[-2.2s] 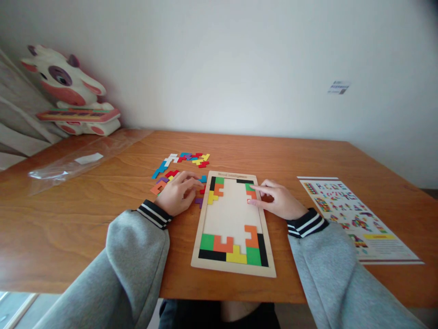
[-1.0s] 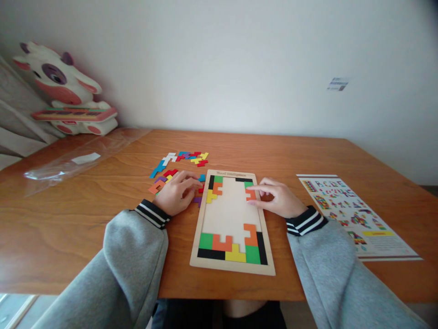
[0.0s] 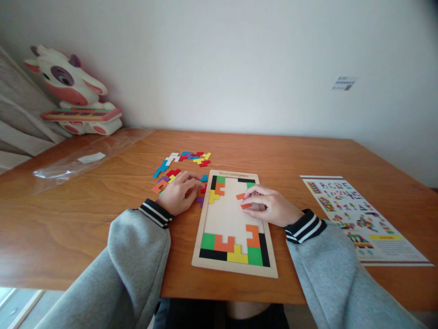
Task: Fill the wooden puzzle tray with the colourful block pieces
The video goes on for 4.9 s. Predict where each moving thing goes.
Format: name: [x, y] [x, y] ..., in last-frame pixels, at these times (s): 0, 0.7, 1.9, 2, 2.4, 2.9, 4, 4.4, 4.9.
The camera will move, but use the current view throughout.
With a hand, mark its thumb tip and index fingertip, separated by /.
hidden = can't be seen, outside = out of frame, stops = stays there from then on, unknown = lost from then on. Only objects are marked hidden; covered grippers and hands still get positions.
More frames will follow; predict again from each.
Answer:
orange U-shaped block: [244, 201] [241, 189] [240, 182] stops
left hand: [196, 189]/[204, 188] [196, 190]/[203, 188] [194, 185]/[200, 182] [190, 180]/[194, 176] [197, 185]/[199, 178] [201, 190]/[205, 185] [191, 172]/[194, 167] [199, 170]/[204, 165] [199, 170]/[198, 166]
right hand: [245, 210]/[240, 207] [252, 196]/[236, 197] [248, 195]/[243, 181] [249, 194]/[247, 178] [251, 193]/[250, 176] stops

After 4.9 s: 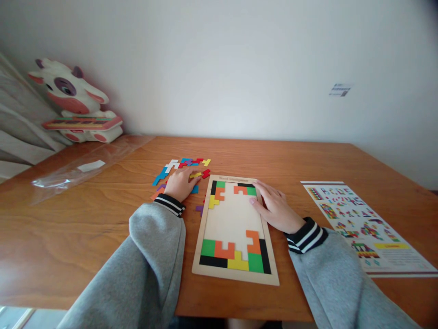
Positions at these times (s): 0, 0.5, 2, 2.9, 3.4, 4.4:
yellow T-shaped block: [196, 175] [225, 183] [233, 183] stops
left hand: [199, 176]/[198, 172] [230, 185]/[229, 185] [228, 193]/[234, 190] [218, 208]/[223, 200] [216, 207]/[223, 197] [210, 194]/[213, 189]
right hand: [253, 198]/[250, 183] [252, 198]/[251, 183] [244, 206]/[237, 193] stops

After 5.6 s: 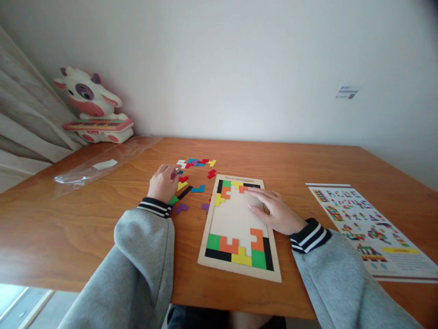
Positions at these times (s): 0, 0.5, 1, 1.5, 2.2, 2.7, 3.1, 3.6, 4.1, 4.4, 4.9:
blue block: hidden [214, 185] [223, 190] [230, 187] [233, 191] stops
left hand: [178, 175]/[180, 167] [216, 189]/[218, 183] [224, 192]/[225, 190] [233, 194]/[229, 181] [228, 202]/[233, 191] [227, 202]/[232, 194] [227, 202]/[231, 191] [226, 204]/[233, 197] [226, 205]/[232, 198] [226, 206]/[233, 197] [209, 188]/[210, 181]
right hand: [252, 206]/[245, 193] [250, 206]/[244, 192] [250, 206]/[244, 192] [240, 198]/[236, 184] [235, 184]/[231, 183] [235, 192]/[230, 190] [233, 194]/[231, 190] [235, 197]/[231, 182] [247, 190]/[247, 178] [245, 195]/[246, 180] [248, 196]/[252, 176]

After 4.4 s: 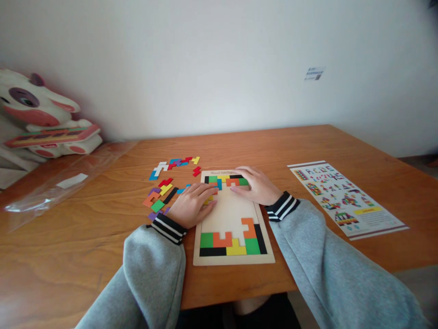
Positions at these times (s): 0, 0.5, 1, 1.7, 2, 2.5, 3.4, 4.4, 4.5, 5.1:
purple block: hidden [193, 206] [193, 206] [191, 206] [192, 202] [218, 205] [232, 242] [238, 240] stops
left hand: [214, 202]/[220, 192] [194, 187]/[194, 180] [170, 194]/[163, 194] [186, 206]/[193, 198] [190, 204]/[192, 196] [215, 208]/[213, 201] [217, 212]/[221, 209] [217, 216]/[221, 215] [217, 215]/[221, 215] [171, 184]/[166, 178]
right hand: [232, 188]/[231, 173] [235, 188]/[236, 168] [236, 184]/[237, 166] [237, 184]/[237, 168] [238, 185]/[237, 168] [223, 202]/[220, 197] [228, 240]/[229, 226] [228, 238]/[232, 218] [227, 238]/[230, 218] [235, 188]/[234, 181]

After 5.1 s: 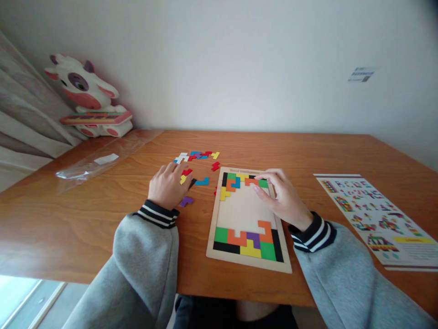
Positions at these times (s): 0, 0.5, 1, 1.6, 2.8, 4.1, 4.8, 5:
left hand: [192, 174]/[188, 168] [197, 182]/[193, 172] [207, 188]/[210, 185] [207, 189]/[212, 185] [207, 183]/[208, 179] [189, 178]/[183, 175] [178, 186]/[169, 188] [178, 187]/[172, 186]

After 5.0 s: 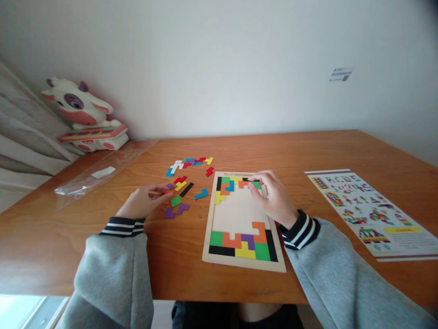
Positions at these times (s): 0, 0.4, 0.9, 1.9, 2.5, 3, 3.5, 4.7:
wooden puzzle tray: [242, 216] [242, 216] [242, 216] [242, 216] [242, 216] [242, 216] [242, 216] [259, 213]
orange U-shaped block: [163, 195] [166, 197] [184, 199] [248, 223] stops
left hand: [172, 195]/[167, 194] [168, 203]/[169, 191] [189, 205]/[184, 191] [246, 229]/[252, 221] [244, 223]/[247, 221] [236, 235]/[253, 238] [213, 188]/[216, 185] [224, 208]/[228, 196]
right hand: [251, 184]/[248, 181] [251, 184]/[249, 180] [266, 179]/[265, 176] [251, 224]/[250, 206] [252, 224]/[250, 206] [252, 224]/[250, 207] [252, 216]/[251, 207] [276, 180]/[276, 180]

